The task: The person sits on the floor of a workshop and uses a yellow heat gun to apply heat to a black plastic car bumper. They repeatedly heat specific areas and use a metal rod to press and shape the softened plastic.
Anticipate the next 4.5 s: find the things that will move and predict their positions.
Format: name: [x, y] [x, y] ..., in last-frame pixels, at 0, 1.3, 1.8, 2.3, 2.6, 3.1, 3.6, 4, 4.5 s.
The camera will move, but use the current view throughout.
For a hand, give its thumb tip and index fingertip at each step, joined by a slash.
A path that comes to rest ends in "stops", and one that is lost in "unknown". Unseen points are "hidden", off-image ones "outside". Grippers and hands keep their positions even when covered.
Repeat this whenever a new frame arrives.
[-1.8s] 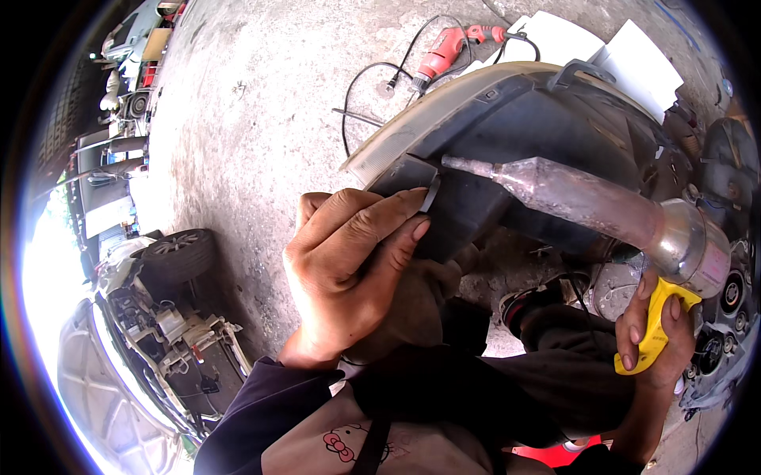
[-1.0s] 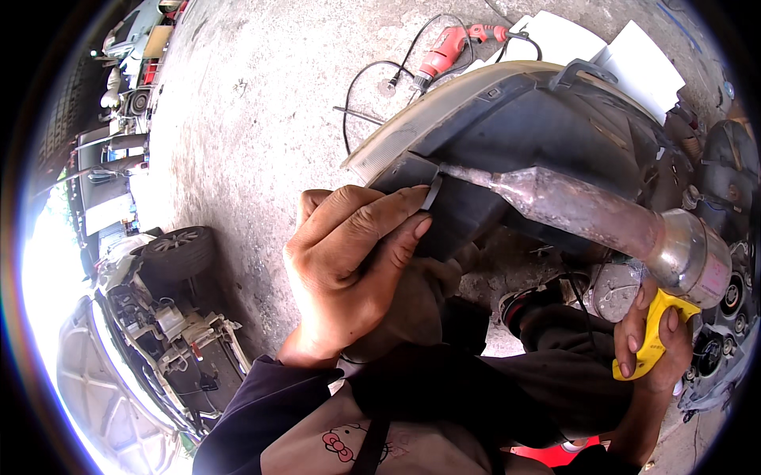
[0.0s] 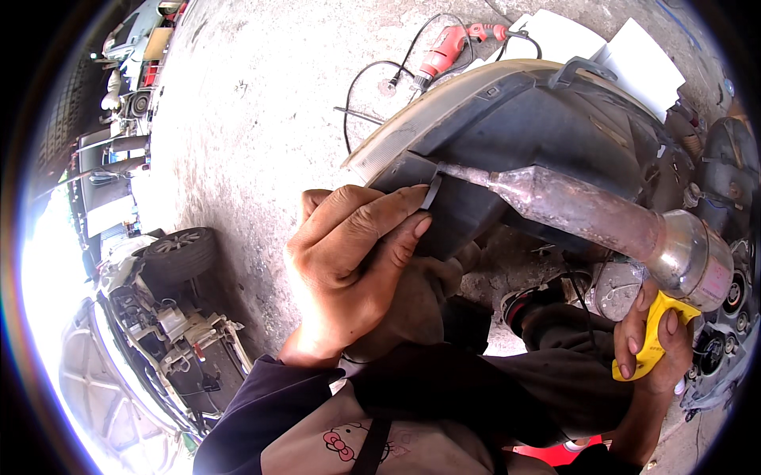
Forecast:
heat gun with yellow handle and metal barrel: [639, 233] [641, 235] [645, 237] [640, 236] [641, 238] [650, 243] [642, 247] stops
short plastic filler strip: [432, 192] [430, 192] [430, 191] [429, 192] [429, 191] [426, 188] [418, 182] stops
left hand: [423, 227]/[420, 192] [421, 226]/[417, 191] [420, 226]/[416, 191] [418, 226]/[415, 191] [419, 226]/[415, 191] [418, 219]/[413, 187] [411, 206]/[406, 181] stops
right hand: [678, 314]/[646, 300] [678, 320]/[644, 304] [681, 324]/[649, 306] [676, 321]/[642, 303] [676, 325]/[644, 305] [676, 328]/[650, 308] [666, 335]/[645, 298] [659, 342]/[642, 292] [656, 345]/[645, 292]

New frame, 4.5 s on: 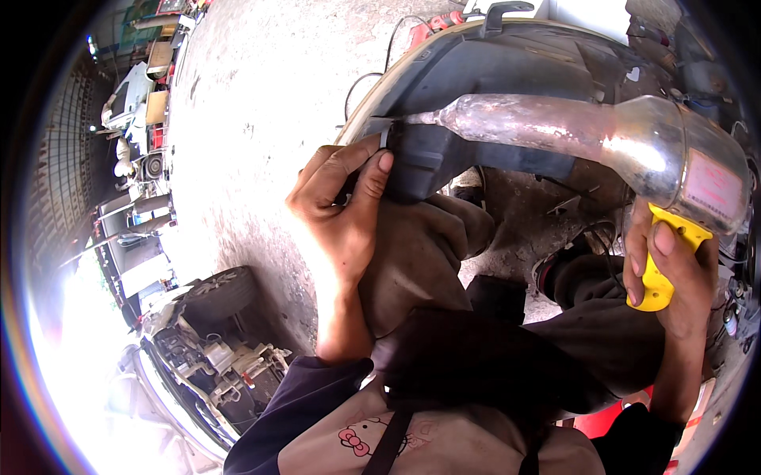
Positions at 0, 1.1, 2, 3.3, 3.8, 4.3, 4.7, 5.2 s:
heat gun with yellow handle and metal barrel: [604, 133] [611, 131] [605, 134] [693, 91] hidden hidden hidden hidden
short plastic filler strip: [384, 139] hidden [383, 138] [385, 140] [322, 218] hidden hidden hidden
right hand: [663, 221]/[636, 181] [665, 230]/[641, 181] [662, 234]/[635, 182] [723, 179]/[700, 159] unknown

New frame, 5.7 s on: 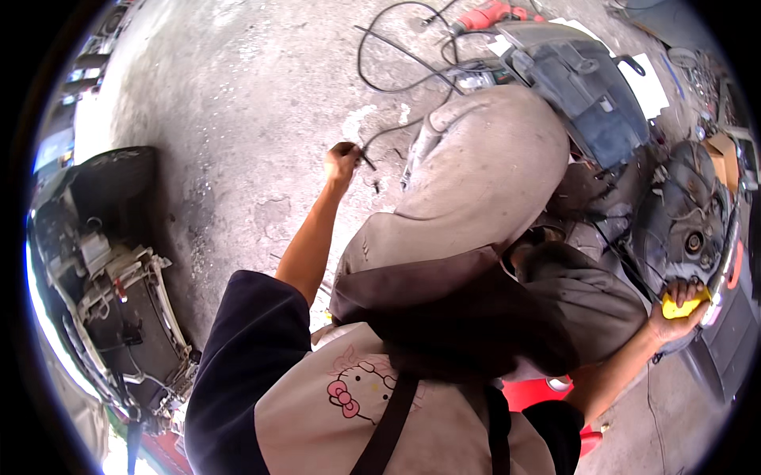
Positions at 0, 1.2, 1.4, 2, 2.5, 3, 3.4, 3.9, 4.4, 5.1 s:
heat gun with yellow handle and metal barrel: [711, 291] [708, 290] [709, 295] [712, 289] [723, 278] [695, 176] [643, 103] [645, 90] [669, 171] [669, 278]
black plastic headlight housing with yellowed lens: [577, 93] [577, 93] [577, 93] [577, 93] [577, 93] [577, 93] [562, 73] [583, 108] [595, 133] [599, 139]
long black plastic welding rod: [416, 59] [495, 136] [509, 155] [526, 184] outside outside outside [486, 39] [532, 81] [439, 69]
left hand: [356, 148]/[356, 148] [503, 170]/[508, 160] [510, 178]/[521, 163] [510, 199]/[517, 194] [450, 24]/[415, 42] outside outside/[484, 21] [534, 63]/[495, 78] [560, 106]/[538, 101] [564, 185]/[532, 125]
right hand: [706, 304]/[699, 286] [702, 311]/[700, 290] [700, 319]/[698, 295] [696, 315]/[695, 292] [712, 280]/[707, 264] [663, 171]/[669, 170] [620, 116]/[632, 118] [629, 105]/[638, 105] [652, 184]/[661, 178] [638, 266]/[659, 272]

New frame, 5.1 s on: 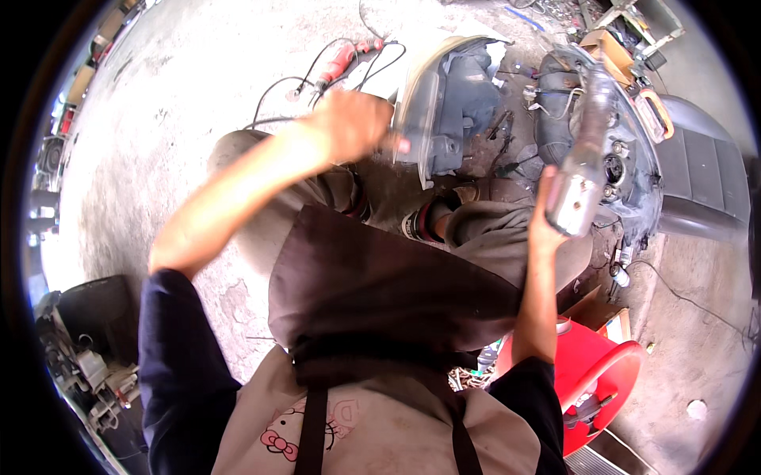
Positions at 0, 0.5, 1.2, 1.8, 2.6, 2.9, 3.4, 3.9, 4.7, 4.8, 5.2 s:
heat gun with yellow handle and metal barrel: [580, 166] [521, 201] [504, 197] [476, 246] [448, 250] [448, 251] [452, 249] [492, 165] [451, 114] [451, 110] [420, 83]
long black plastic welding rod: [303, 119] [306, 136] [346, 125] [303, 117] [299, 169] [310, 198] [288, 164] [320, 212] [276, 168] [260, 135] [322, 77]
left hand: [410, 146]/[370, 120] [401, 196]/[394, 169] [407, 163]/[415, 176] [406, 139]/[411, 136] [410, 144]/[416, 140] [418, 148]/[427, 142] [402, 125]/[408, 128] [347, 119]/[333, 179] [145, 232]/[150, 270] [92, 214]/[109, 261] [368, 153]/[378, 129]
right hand: [542, 178]/[567, 168] [478, 219]/[491, 209] [463, 213]/[471, 218] [478, 268]/[488, 254] [470, 274]/[474, 263] [469, 273]/[473, 262] [472, 270]/[476, 257] [486, 205]/[506, 185] [454, 158]/[470, 132] [461, 153]/[478, 131] [434, 146]/[459, 129]

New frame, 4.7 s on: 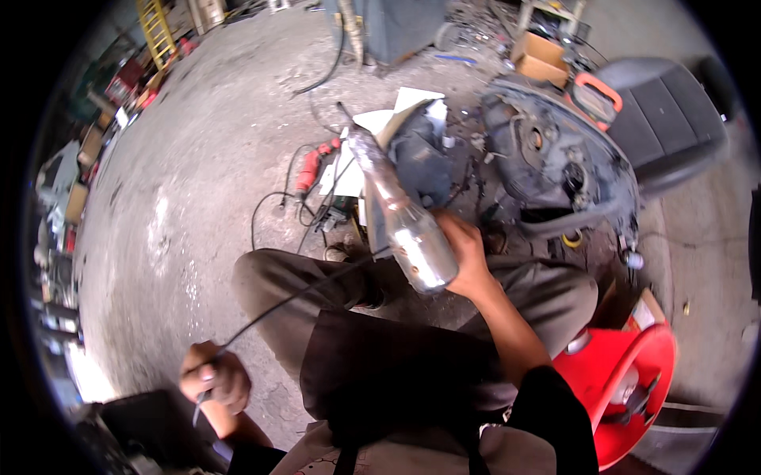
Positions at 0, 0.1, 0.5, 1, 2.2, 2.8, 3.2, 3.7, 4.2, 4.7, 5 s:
heat gun with yellow handle and metal barrel: [402, 214] [401, 210] [364, 206] [325, 232] [446, 328] [444, 319] stops
long black plastic welding rod: [279, 305] [261, 285] [291, 220] [270, 268] [331, 296] [320, 313] [329, 315] [344, 330] [333, 332] stops
left hand: [197, 363]/[206, 387] [146, 351]/[168, 382] [350, 264]/[353, 240] [461, 226]/[464, 216] [381, 253]/[386, 242] [389, 257]/[395, 243] stops
right hand: [416, 249]/[421, 224] [421, 243]/[428, 219] [392, 251]/[406, 230] [357, 288]/[377, 251] [471, 340]/[472, 328] [468, 330]/[469, 319] stops

